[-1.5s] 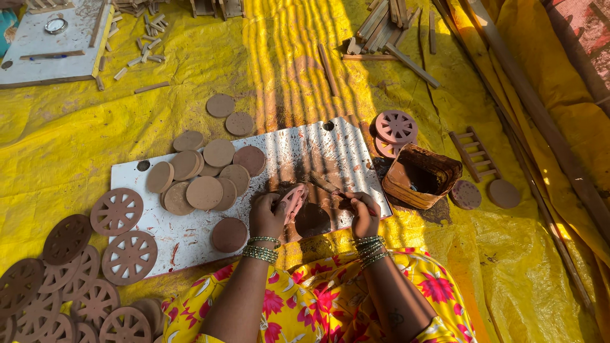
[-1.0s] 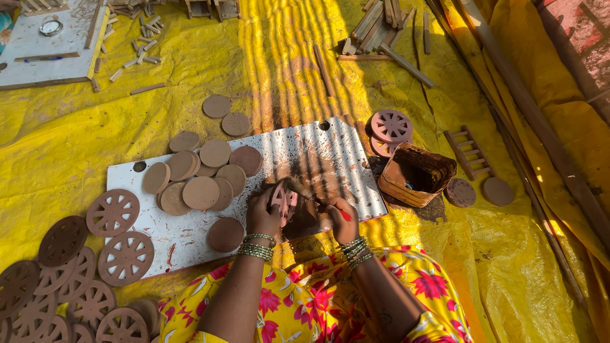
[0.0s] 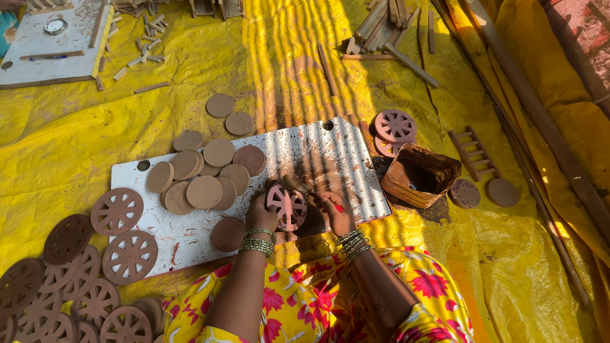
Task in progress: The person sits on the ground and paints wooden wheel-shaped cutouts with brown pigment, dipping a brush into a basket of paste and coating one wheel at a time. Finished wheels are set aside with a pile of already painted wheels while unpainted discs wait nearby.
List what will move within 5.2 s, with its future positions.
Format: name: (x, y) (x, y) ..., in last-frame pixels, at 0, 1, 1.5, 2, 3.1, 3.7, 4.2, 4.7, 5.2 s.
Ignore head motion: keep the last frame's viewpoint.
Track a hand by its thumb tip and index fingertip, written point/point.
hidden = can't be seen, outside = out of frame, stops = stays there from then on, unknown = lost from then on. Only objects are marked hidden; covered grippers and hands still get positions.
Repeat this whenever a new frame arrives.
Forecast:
spoked wooden wheel cutout: (286, 207) (270, 196) (271, 197) (275, 204) (282, 199) (282, 200) (282, 200) (284, 199) (290, 203)
red-handled paintbrush: (313, 194) (311, 207) (309, 196) (312, 208) (312, 201) (313, 208) (314, 209) stops
left hand: (274, 204)/(271, 192) (265, 197)/(258, 192) (262, 199)/(250, 193) (262, 188)/(262, 197) (276, 201)/(265, 195) (270, 192)/(265, 202) (274, 199)/(266, 197) (272, 195)/(267, 207) (282, 205)/(273, 198)
right hand: (325, 198)/(318, 196) (324, 196)/(313, 199) (323, 199)/(314, 200) (326, 204)/(316, 205) (318, 205)/(318, 207) (323, 214)/(318, 215) (323, 215)/(320, 215) (321, 216)/(318, 215) (326, 215)/(325, 218)

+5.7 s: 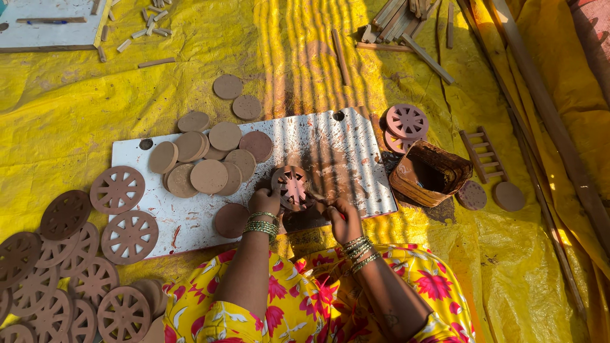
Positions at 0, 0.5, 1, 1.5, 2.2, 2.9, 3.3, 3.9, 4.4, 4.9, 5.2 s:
red-handled paintbrush: (324, 202) (326, 201) (315, 202) (325, 199) (305, 208) (322, 188) (310, 194) (309, 199) (306, 207) (308, 209) (311, 199)
left hand: (282, 184)/(274, 194) (282, 193)/(280, 192) (283, 189)/(274, 190) (282, 187)/(274, 188) (277, 185)/(271, 181) (275, 183)/(270, 183) (273, 182)/(270, 184) (274, 182)/(270, 182) (269, 181)/(266, 181) stops
right hand: (332, 208)/(327, 209) (333, 207)/(330, 211) (339, 204)/(334, 208) (330, 203)/(328, 205) (316, 217)/(310, 214) (331, 195)/(322, 189) (326, 203)/(317, 198) (319, 209)/(314, 202) (321, 215)/(312, 209) (321, 219)/(313, 213) (319, 209)/(314, 206)

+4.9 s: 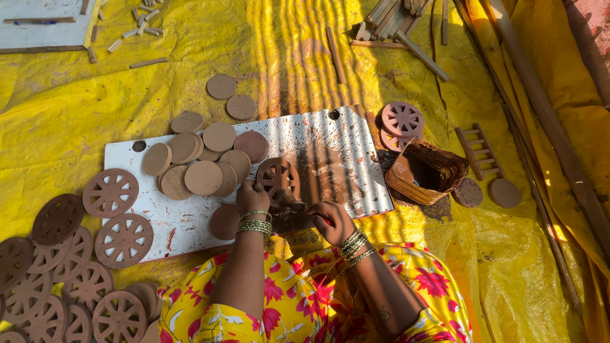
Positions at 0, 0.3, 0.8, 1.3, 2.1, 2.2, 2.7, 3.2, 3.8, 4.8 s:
red-handled paintbrush: (304, 209) (308, 198) (313, 195) (321, 192) (318, 184) (307, 190) (314, 201) (311, 206) (360, 176) (417, 180)
left hand: (259, 180)/(256, 181) (262, 180)/(257, 180) (259, 181)/(255, 181) (259, 180)/(256, 181) (266, 184)/(261, 183) (267, 185)/(264, 184) (259, 181)/(254, 180) (259, 181)/(255, 182) (261, 172)/(256, 169) (267, 177)/(265, 186)
right hand: (318, 218)/(309, 213) (315, 208)/(310, 206) (325, 201)/(319, 198) (326, 198)/(325, 194) (322, 197)/(319, 191) (313, 198)/(308, 196) (324, 205)/(322, 203) (317, 215)/(315, 215) (368, 186)/(367, 181) (419, 176)/(419, 176)

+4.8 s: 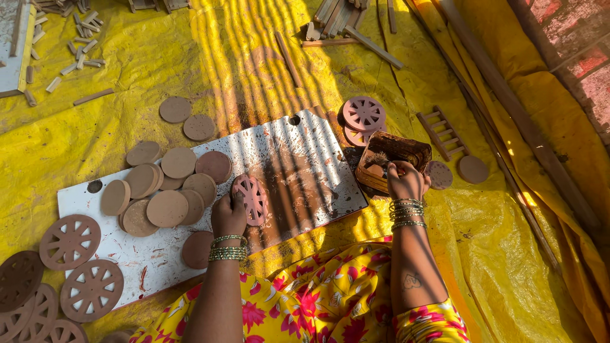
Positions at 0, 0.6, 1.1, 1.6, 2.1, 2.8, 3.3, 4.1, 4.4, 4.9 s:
spoked wooden wheel cutout: (250, 200) (253, 198) (254, 198) (256, 198) (256, 197) (255, 198) (269, 191) (263, 206) (262, 206) (256, 199)
red-handled paintbrush: (389, 169) (406, 157) (402, 169) (372, 145) (281, 206) (274, 208) (285, 200) (289, 199) (288, 202) (285, 195)
left hand: (240, 192)/(240, 201) (241, 192)/(241, 195) (243, 194)/(245, 197) (237, 190)/(244, 202) (234, 188)/(242, 195) (227, 188)/(239, 196) (239, 202)/(239, 194) (251, 210)/(238, 211) (250, 212)/(238, 212) (236, 184)/(230, 186)
right hand: (390, 165)/(391, 164) (415, 159)/(415, 161) (414, 158)/(409, 164) (401, 164)/(387, 158) (301, 211)/(291, 209) (291, 212)/(284, 210) (297, 199)/(289, 197) (300, 202)/(298, 202) (299, 205)/(301, 211) (299, 195)/(291, 195)

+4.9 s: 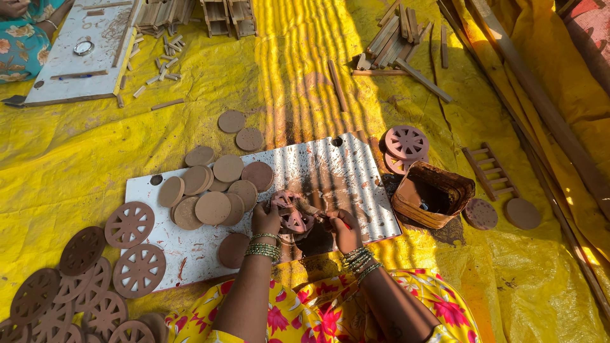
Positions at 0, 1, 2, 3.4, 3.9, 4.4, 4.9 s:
spoked wooden wheel cutout: (291, 213) (288, 215) (290, 217) (293, 224) (291, 221) (280, 212) (279, 215)
red-handled paintbrush: (319, 213) (326, 200) (316, 221) (316, 217) (320, 214) (312, 229) (312, 228)
left hand: (275, 197)/(269, 198) (275, 195)/(278, 206) (274, 196)/(280, 197) (282, 204)/(282, 199) (278, 203)/(277, 194) (269, 198)/(270, 193) (268, 201)/(270, 196)
right hand: (333, 215)/(325, 214) (351, 215)/(341, 209) (331, 227)/(326, 226) (326, 220)/(323, 223) (332, 216)/(327, 217) (324, 225)/(320, 227) (326, 223)/(321, 227)

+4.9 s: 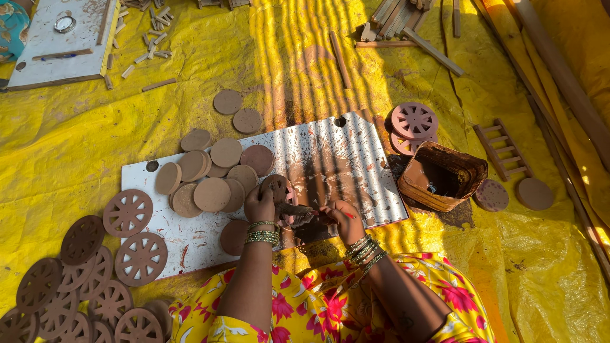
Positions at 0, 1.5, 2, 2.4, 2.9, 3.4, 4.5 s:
spoked wooden wheel cutout: (279, 198) (284, 200) (292, 202) (289, 199) (283, 195) (279, 194) (278, 194)
red-handled paintbrush: (314, 212) (321, 198) (324, 194) (328, 191) (323, 201) (316, 209) (315, 207)
left hand: (268, 185)/(270, 179) (269, 183)/(272, 183) (276, 186)/(275, 194) (277, 183)/(276, 183) (272, 181)/(268, 179) (265, 182)/(264, 181) (264, 183)/(262, 182)
right hand: (328, 206)/(323, 210) (333, 200)/(326, 200) (336, 196)/(333, 199) (339, 197)/(332, 195) (333, 203)/(325, 203) (328, 206)/(318, 207) (329, 207)/(324, 208)

